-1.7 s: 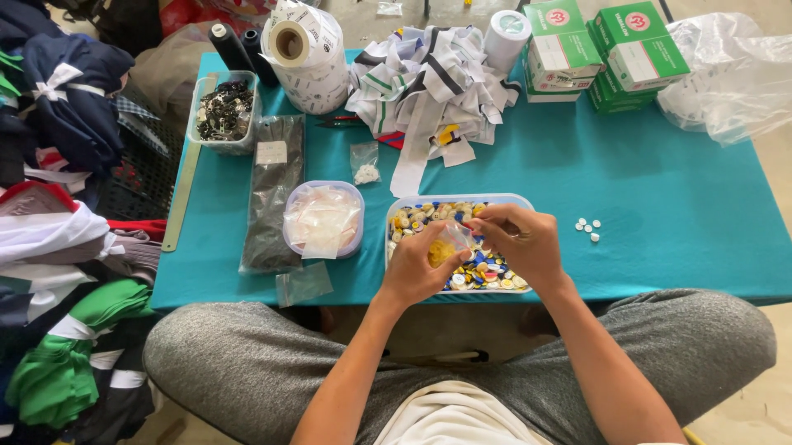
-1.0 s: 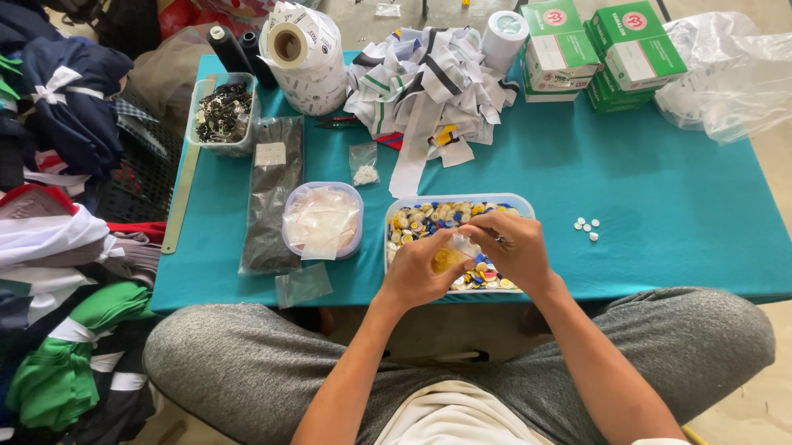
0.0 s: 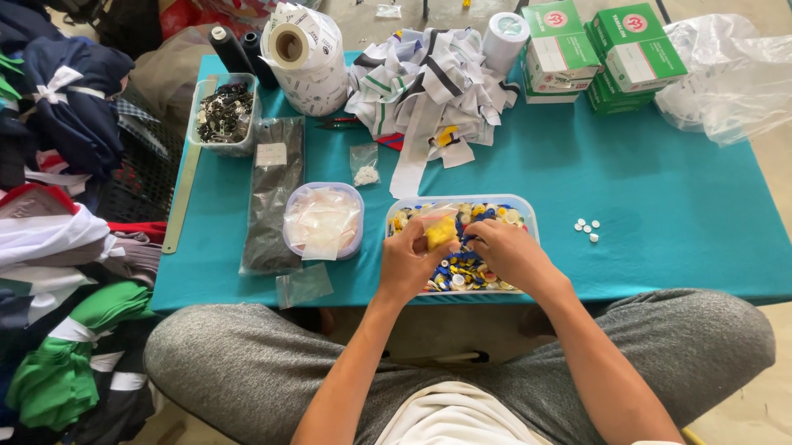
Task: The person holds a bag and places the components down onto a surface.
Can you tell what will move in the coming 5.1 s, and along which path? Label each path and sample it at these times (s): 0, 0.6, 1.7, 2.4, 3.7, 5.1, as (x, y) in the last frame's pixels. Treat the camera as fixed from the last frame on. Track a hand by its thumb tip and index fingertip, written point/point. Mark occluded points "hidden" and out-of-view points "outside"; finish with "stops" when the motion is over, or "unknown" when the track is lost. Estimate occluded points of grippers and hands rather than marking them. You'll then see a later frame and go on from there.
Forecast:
small clear bag of yellow buttons: (441, 230) (438, 229) (437, 234) (433, 237) (434, 238) (443, 249)
left hand: (463, 242)/(442, 225) (458, 237)/(441, 222) (460, 238)/(442, 227) (462, 238)/(446, 224) (461, 238)/(446, 221) (472, 258)/(461, 228)
right hand: (475, 243)/(465, 235) (480, 238)/(470, 235) (478, 242)/(469, 235) (481, 234)/(468, 225) (477, 243)/(464, 222) (458, 258)/(456, 245)

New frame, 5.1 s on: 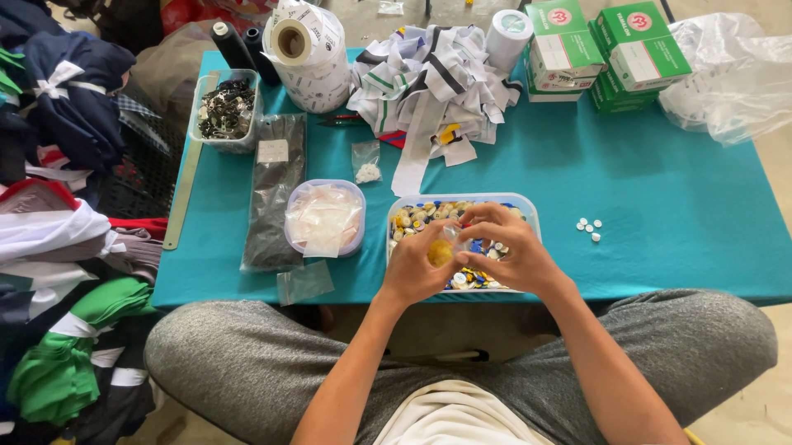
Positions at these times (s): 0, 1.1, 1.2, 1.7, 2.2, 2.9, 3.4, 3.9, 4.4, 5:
small clear bag of yellow buttons: (443, 247) (456, 241) (454, 237) (451, 235) (434, 229) (424, 232) (424, 231) (436, 240) (447, 246) (440, 233)
left hand: (472, 256)/(461, 226) (473, 259)/(461, 247) (466, 252)/(459, 246) (464, 246)/(459, 236) (455, 233)/(440, 228) (457, 225)/(432, 225) (446, 225)/(432, 209) (465, 240)/(449, 218) (472, 255)/(461, 232) (463, 247)/(442, 219)
right hand: (458, 256)/(456, 243) (474, 232)/(470, 229) (472, 232)/(468, 230) (479, 225)/(469, 219) (454, 260)/(452, 242) (480, 225)/(468, 213) (461, 247)/(456, 239) (467, 233)/(461, 227) (470, 226)/(463, 219) (460, 255)/(453, 243)

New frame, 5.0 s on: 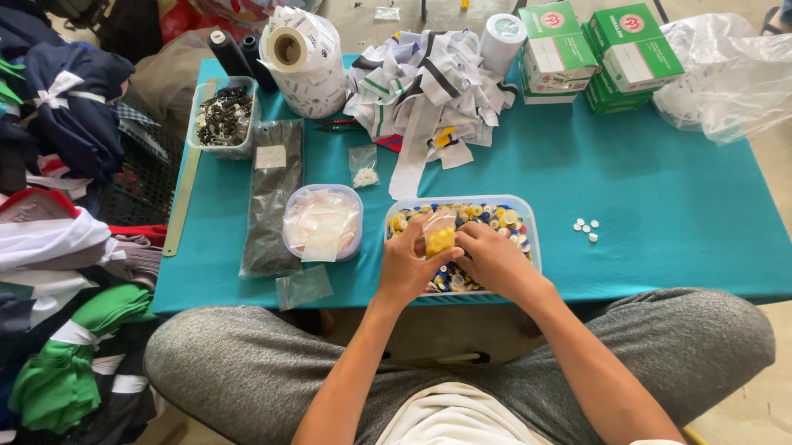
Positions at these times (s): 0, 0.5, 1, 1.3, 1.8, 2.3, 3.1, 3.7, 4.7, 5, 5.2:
small clear bag of yellow buttons: (438, 235) (435, 232) (428, 228) (423, 227) (423, 228) (428, 237) (444, 243) (445, 249) (453, 245) (452, 241) (442, 232)
left hand: (461, 249)/(440, 220) (461, 242)/(436, 219) (444, 232)/(425, 214) (439, 228)/(424, 225) (440, 228)/(423, 230) (455, 237)/(432, 212) (468, 249)/(455, 236) (467, 255)/(459, 240) (469, 263)/(461, 245) (467, 261)/(455, 240) (456, 241)/(442, 243)
right hand: (458, 256)/(452, 244) (473, 229)/(463, 219) (475, 234)/(461, 217) (473, 226)/(465, 211) (472, 225)/(465, 213) (473, 231)/(464, 220) (469, 234)/(461, 225) (457, 252)/(449, 242) (468, 241)/(461, 236) (478, 229)/(472, 212) (482, 226)/(474, 211)

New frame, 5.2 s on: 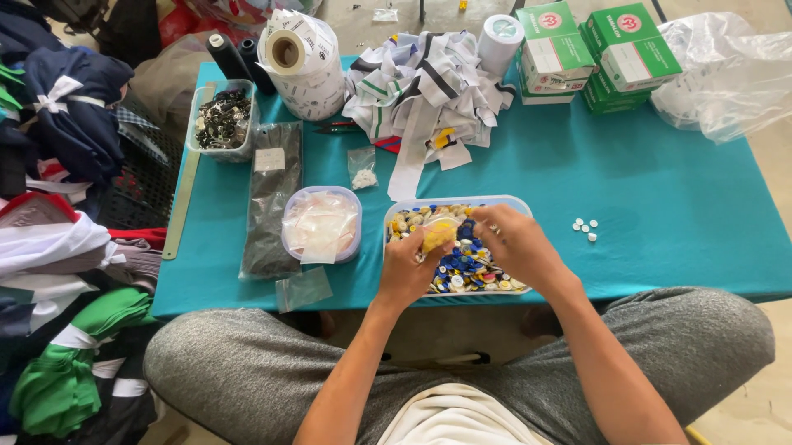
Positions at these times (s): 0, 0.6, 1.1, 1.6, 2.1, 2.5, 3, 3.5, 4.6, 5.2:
small clear bag of yellow buttons: (439, 234) (436, 235) (423, 238) (421, 236) (422, 237) (422, 238) (428, 244) (444, 254) (435, 235) (433, 239)
left hand: (454, 242)/(439, 245) (456, 242)/(435, 244) (454, 236)/(429, 221) (446, 233)/(427, 215) (444, 231)/(426, 221) (443, 232)/(426, 223) (459, 244)/(438, 229) (468, 262)/(458, 244) (457, 240)/(438, 240) (461, 239)/(439, 244)
right hand: (479, 227)/(472, 212) (467, 252)/(466, 240) (472, 227)/(464, 221) (482, 231)/(469, 218) (451, 250)/(451, 242) (448, 242)/(454, 236) (461, 232)/(462, 232) (459, 242)/(452, 238) (456, 262)/(450, 245) (466, 253)/(456, 241)

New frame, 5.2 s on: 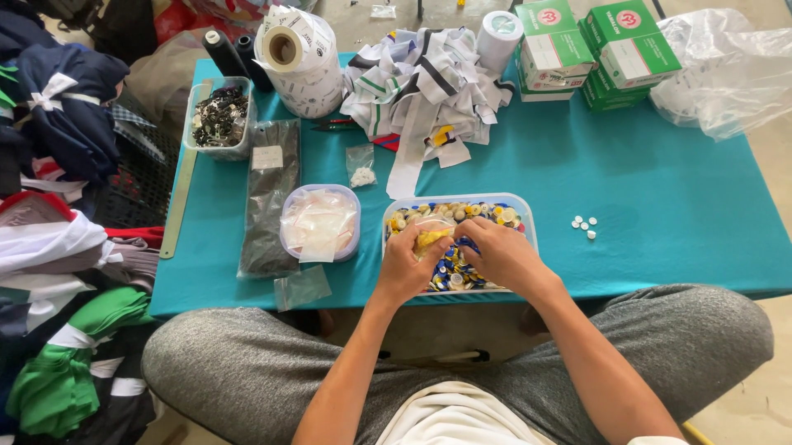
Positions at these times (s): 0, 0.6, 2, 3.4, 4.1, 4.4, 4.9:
small clear bag of yellow buttons: (433, 235) (426, 242) (413, 232) (412, 232) (421, 237) (437, 245) (440, 246)
left hand: (461, 235)/(439, 241) (454, 240)/(439, 231) (435, 225)/(425, 223) (435, 226)/(423, 223) (449, 232)/(432, 229) (464, 250)/(448, 239) (464, 253)/(452, 237)
right hand: (465, 249)/(456, 237) (469, 245)/(460, 237) (451, 258)/(450, 252) (440, 256)/(443, 252) (450, 242)/(451, 237) (461, 229)/(458, 218) (459, 236)/(455, 226)

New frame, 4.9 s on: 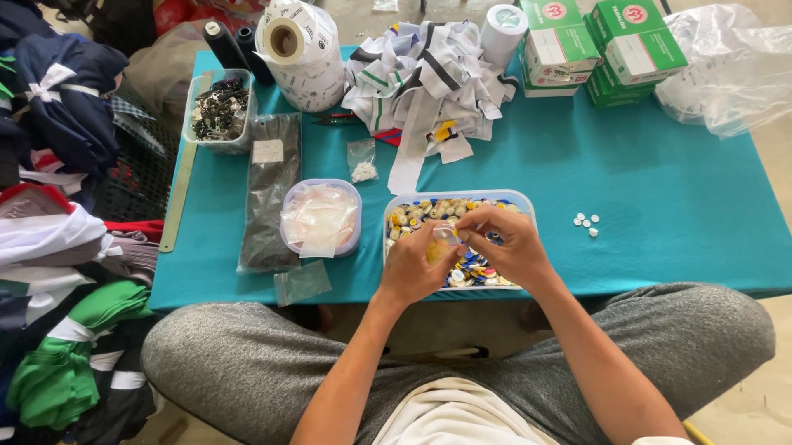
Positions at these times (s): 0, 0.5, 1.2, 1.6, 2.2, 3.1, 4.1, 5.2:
small clear bag of yellow buttons: (442, 244) (449, 239) (431, 225) (435, 227) (428, 225) (426, 226) (440, 242) (445, 244)
left hand: (465, 251)/(454, 235) (473, 251)/(459, 236) (448, 235)/(431, 232) (458, 238)/(437, 227) (454, 228)/(433, 228) (451, 226)/(432, 230) (468, 250)/(452, 228) (476, 249)/(463, 240)
right hand: (461, 234)/(457, 224) (467, 233)/(460, 229) (466, 255)/(447, 235) (462, 238)/(455, 226) (472, 221)/(459, 213) (466, 240)/(453, 214) (472, 227)/(474, 213) (462, 240)/(456, 236)

